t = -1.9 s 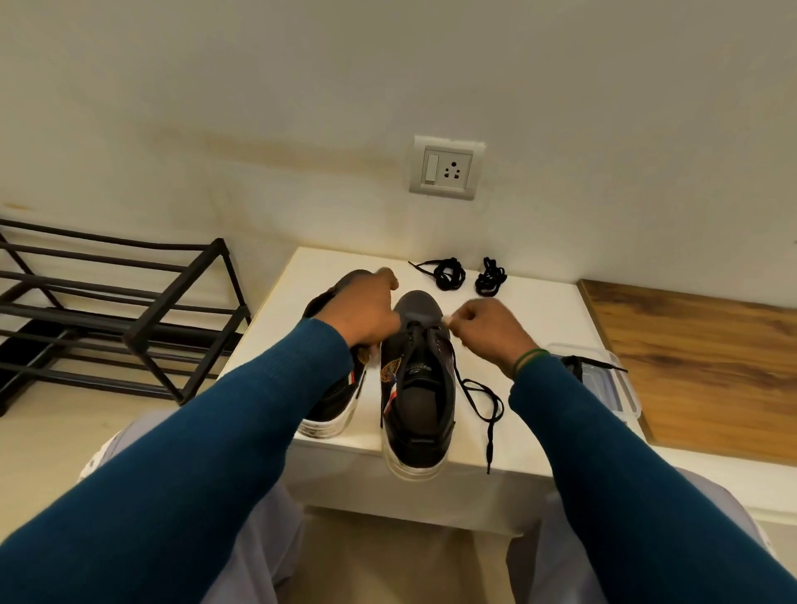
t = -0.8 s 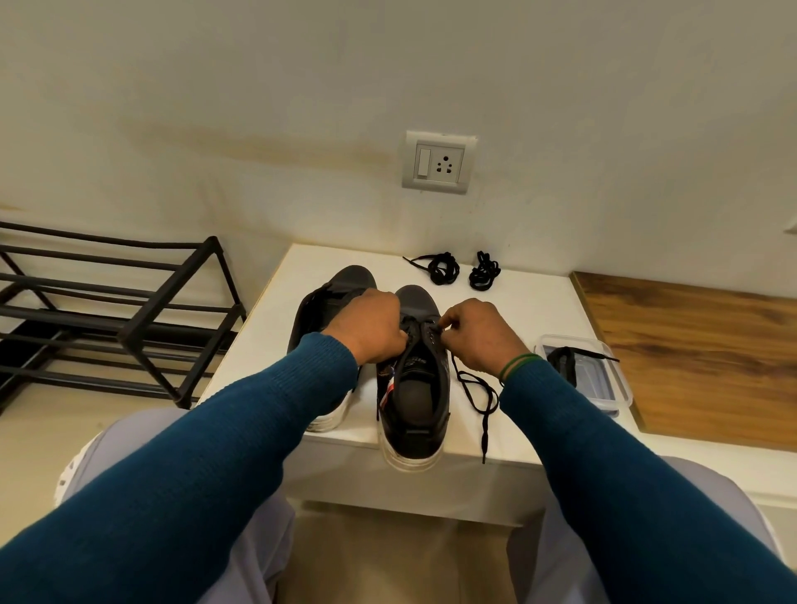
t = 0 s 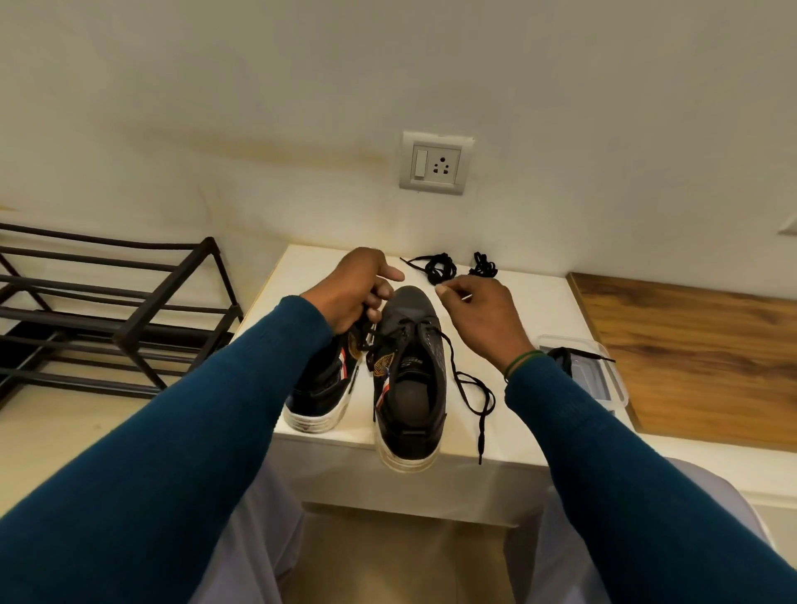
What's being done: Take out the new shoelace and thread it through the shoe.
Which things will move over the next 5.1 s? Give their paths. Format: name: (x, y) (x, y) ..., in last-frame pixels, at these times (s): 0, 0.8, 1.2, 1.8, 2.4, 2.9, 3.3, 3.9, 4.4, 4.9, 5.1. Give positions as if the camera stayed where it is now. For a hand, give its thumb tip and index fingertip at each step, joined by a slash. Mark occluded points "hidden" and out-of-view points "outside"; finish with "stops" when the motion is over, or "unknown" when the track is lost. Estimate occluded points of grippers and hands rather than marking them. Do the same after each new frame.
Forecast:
long black shoelace: (446, 344) (407, 330) (424, 327) (416, 333) (438, 335) (440, 333) (441, 333) (439, 326) (445, 330) (453, 358) (456, 357)
left hand: (380, 274)/(401, 282) (401, 227)/(412, 286) (409, 280)/(415, 277) (390, 293)/(396, 290) (423, 320)/(430, 318) (426, 333)/(430, 315) (421, 332)/(437, 319) stops
right hand: (442, 286)/(436, 292) (410, 308)/(399, 306) (440, 289)/(427, 277) (425, 331)/(426, 327) (449, 344)/(435, 342) (446, 335)/(434, 339) (446, 340)/(435, 335) (513, 256)/(512, 257) (467, 310)/(466, 325) (459, 383)/(460, 395) (458, 363)/(470, 380)

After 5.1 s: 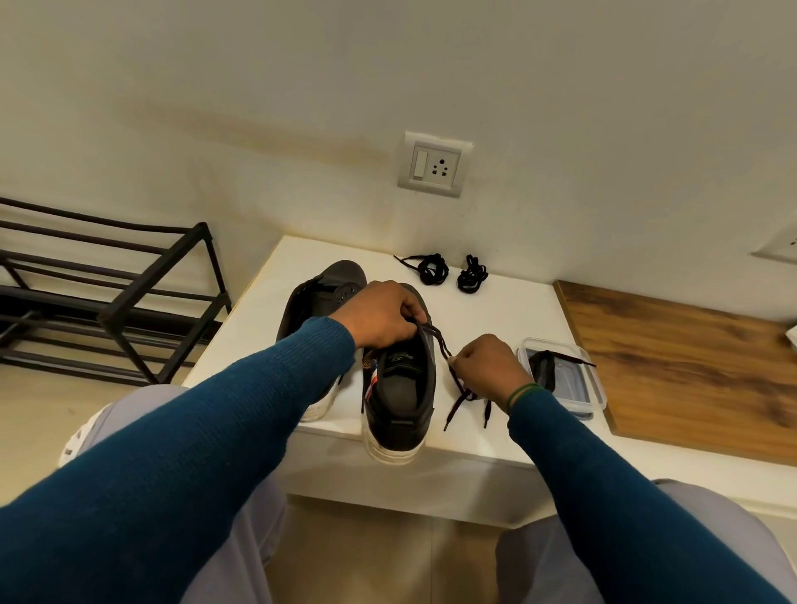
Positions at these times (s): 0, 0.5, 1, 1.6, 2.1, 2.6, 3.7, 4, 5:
long black shoelace: (446, 354) (449, 357) (448, 360) (443, 336) (437, 357) (403, 331) (389, 315) (380, 319) (415, 336)
left hand: (413, 327)/(427, 320) (414, 326)/(427, 321) (412, 338)/(407, 310) (394, 327)/(393, 335) (371, 327)/(388, 332) (376, 319)/(385, 331) (366, 213)/(366, 236) (375, 273)/(369, 263) (383, 326)/(382, 335)
right hand: (448, 360)/(458, 377) (489, 374)/(487, 375) (480, 322)/(468, 316) (452, 267)/(443, 266) (402, 318)/(401, 328) (402, 322)/(396, 325) (378, 324)/(389, 325) (383, 326)/(390, 328) (425, 331)/(424, 331)

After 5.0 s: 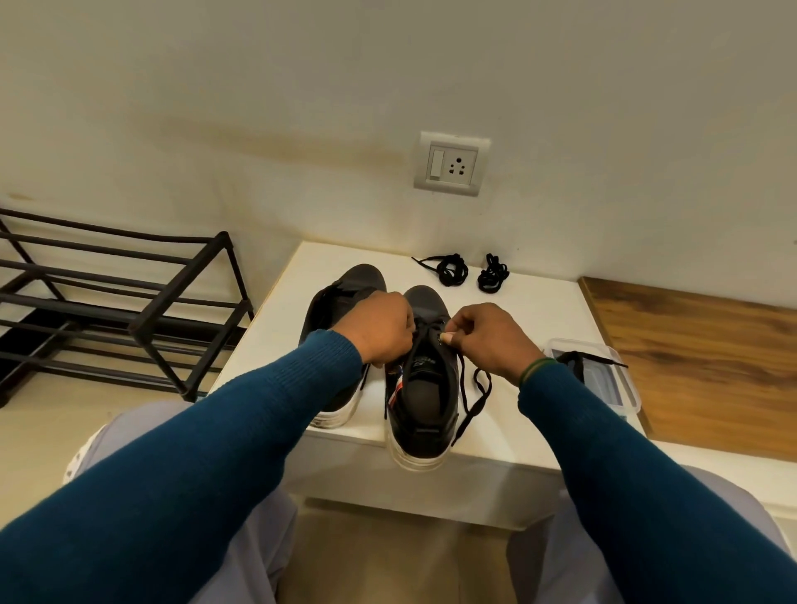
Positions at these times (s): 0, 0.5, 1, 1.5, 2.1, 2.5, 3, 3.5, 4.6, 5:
long black shoelace: (436, 340) (438, 338) (452, 339) (436, 327) (414, 308) (433, 334) (419, 337) (456, 336) (466, 349) (471, 354)
left hand: (403, 330)/(402, 339) (404, 336)/(422, 337) (406, 293)/(394, 304) (404, 294)/(417, 250) (365, 226)/(380, 217) (390, 259)/(403, 259) (404, 271)/(411, 269) (438, 334)/(452, 313) (435, 325)/(454, 326) (437, 332)/(453, 327)
right hand: (447, 334)/(446, 334) (455, 337)/(438, 333) (466, 324)/(454, 317) (444, 279)/(433, 288) (402, 302)/(403, 295) (465, 299)/(463, 304) (434, 345)/(434, 353) (458, 346)/(447, 345) (470, 339)/(473, 348) (479, 327)/(480, 338)

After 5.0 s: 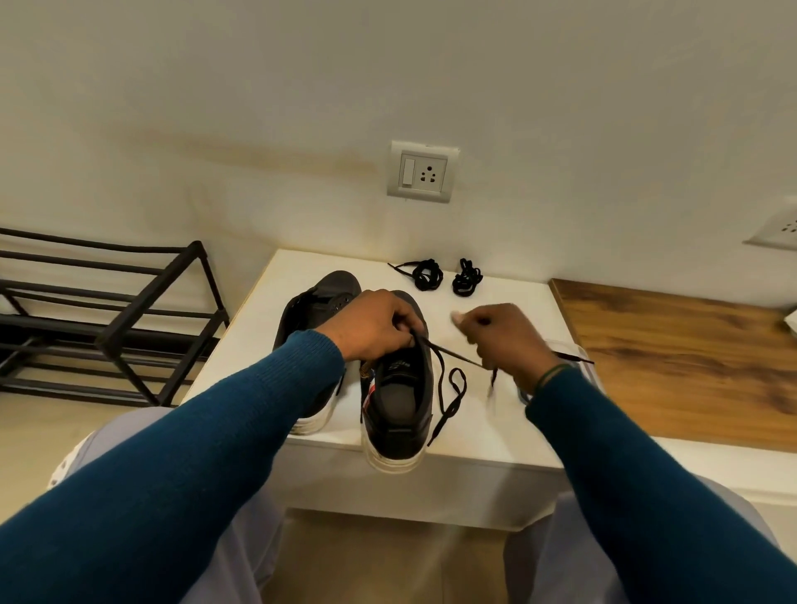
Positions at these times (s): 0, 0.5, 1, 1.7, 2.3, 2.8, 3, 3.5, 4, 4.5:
long black shoelace: (442, 355) (439, 369) (442, 363) (438, 365) (433, 361) (390, 342) (386, 342) (389, 335) (381, 333) (377, 332)
left hand: (409, 335)/(424, 330) (408, 338)/(420, 333) (408, 339)/(419, 333) (403, 357)/(397, 321) (385, 350)/(388, 347) (372, 347)/(382, 347) (373, 347)/(382, 349) (370, 331)/(376, 342) (367, 298)/(372, 304) (360, 237)/(356, 256)
right hand: (449, 329)/(451, 340) (441, 381)/(430, 398) (436, 361)/(436, 381) (480, 365)/(465, 364) (417, 316)/(412, 318) (399, 337)/(397, 336) (395, 342)/(395, 336) (393, 336)/(384, 325) (386, 328)/(384, 332) (379, 337)/(384, 332)

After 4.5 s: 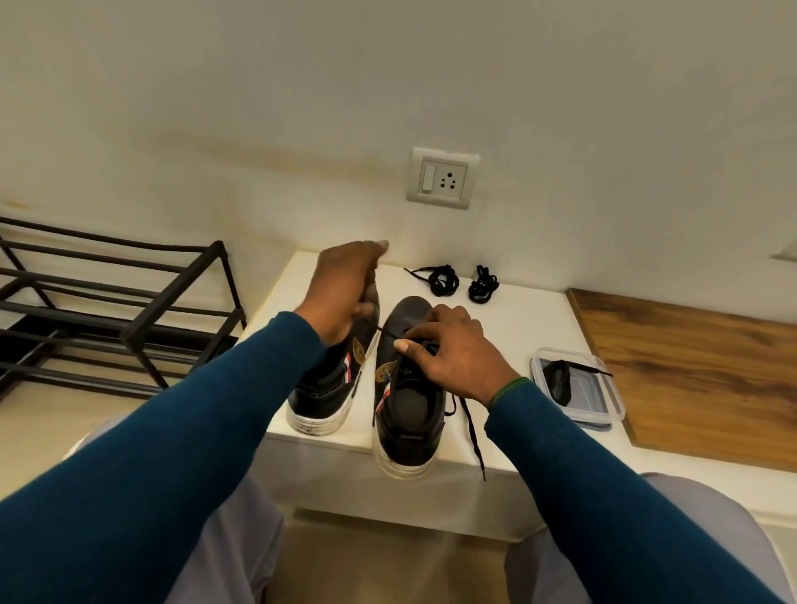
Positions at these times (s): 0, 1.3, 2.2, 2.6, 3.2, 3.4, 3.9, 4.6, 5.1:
long black shoelace: (396, 336) (424, 352) (431, 351) (430, 349) (413, 344) (424, 345) (439, 353) stops
left hand: (382, 241)/(378, 261) (394, 350)/(400, 346) (378, 277)/(367, 302) (383, 255)/(397, 252) (391, 310)/(410, 324) (413, 327)/(426, 319) (426, 348)/(442, 326) stops
right hand: (397, 342)/(402, 337) (439, 356)/(446, 364) (469, 350)/(460, 344) (458, 323)/(455, 328) (429, 360)/(424, 361) (441, 358)/(431, 361) (443, 359)/(432, 359) (442, 360)/(431, 356) (442, 346)/(434, 356)

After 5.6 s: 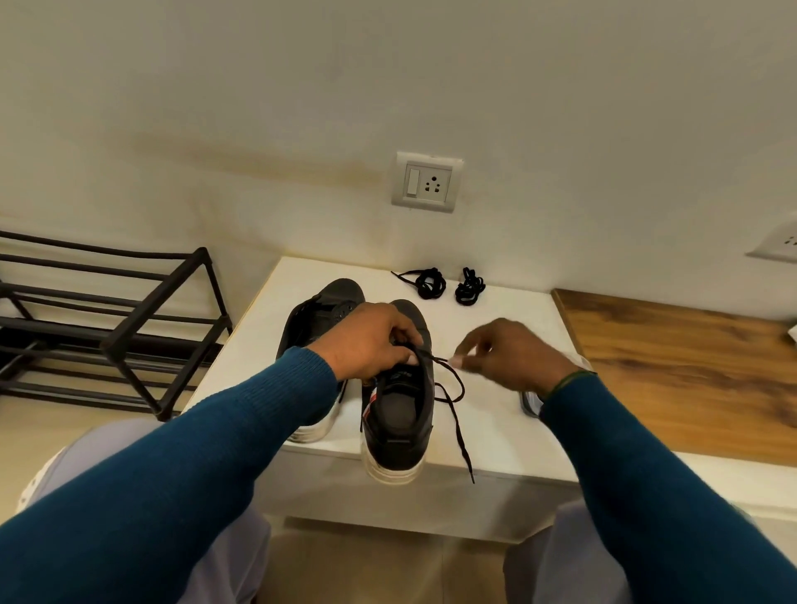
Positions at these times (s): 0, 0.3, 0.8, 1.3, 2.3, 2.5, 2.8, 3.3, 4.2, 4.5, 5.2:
long black shoelace: (446, 369) (437, 355) (443, 371) (442, 384) (436, 360) (439, 362) (437, 360) (439, 370) (385, 353) (387, 353) (381, 344)
left hand: (415, 357)/(423, 342) (413, 357)/(422, 342) (412, 358)/(421, 345) (412, 356)/(419, 345) (396, 332)/(404, 330) (406, 357)/(400, 346) (404, 354)/(400, 341) (398, 353)/(394, 358) (372, 349)/(373, 353) (373, 351)/(377, 361) (342, 256)/(354, 259)
right hand: (454, 362)/(462, 367) (500, 258)/(488, 266) (445, 404)/(434, 416) (442, 391)/(439, 397) (460, 314)/(454, 303) (439, 322)/(446, 329) (459, 302)/(453, 295) (423, 328)/(420, 327) (395, 352)/(390, 351) (393, 354)/(390, 349) (394, 347)/(386, 343)

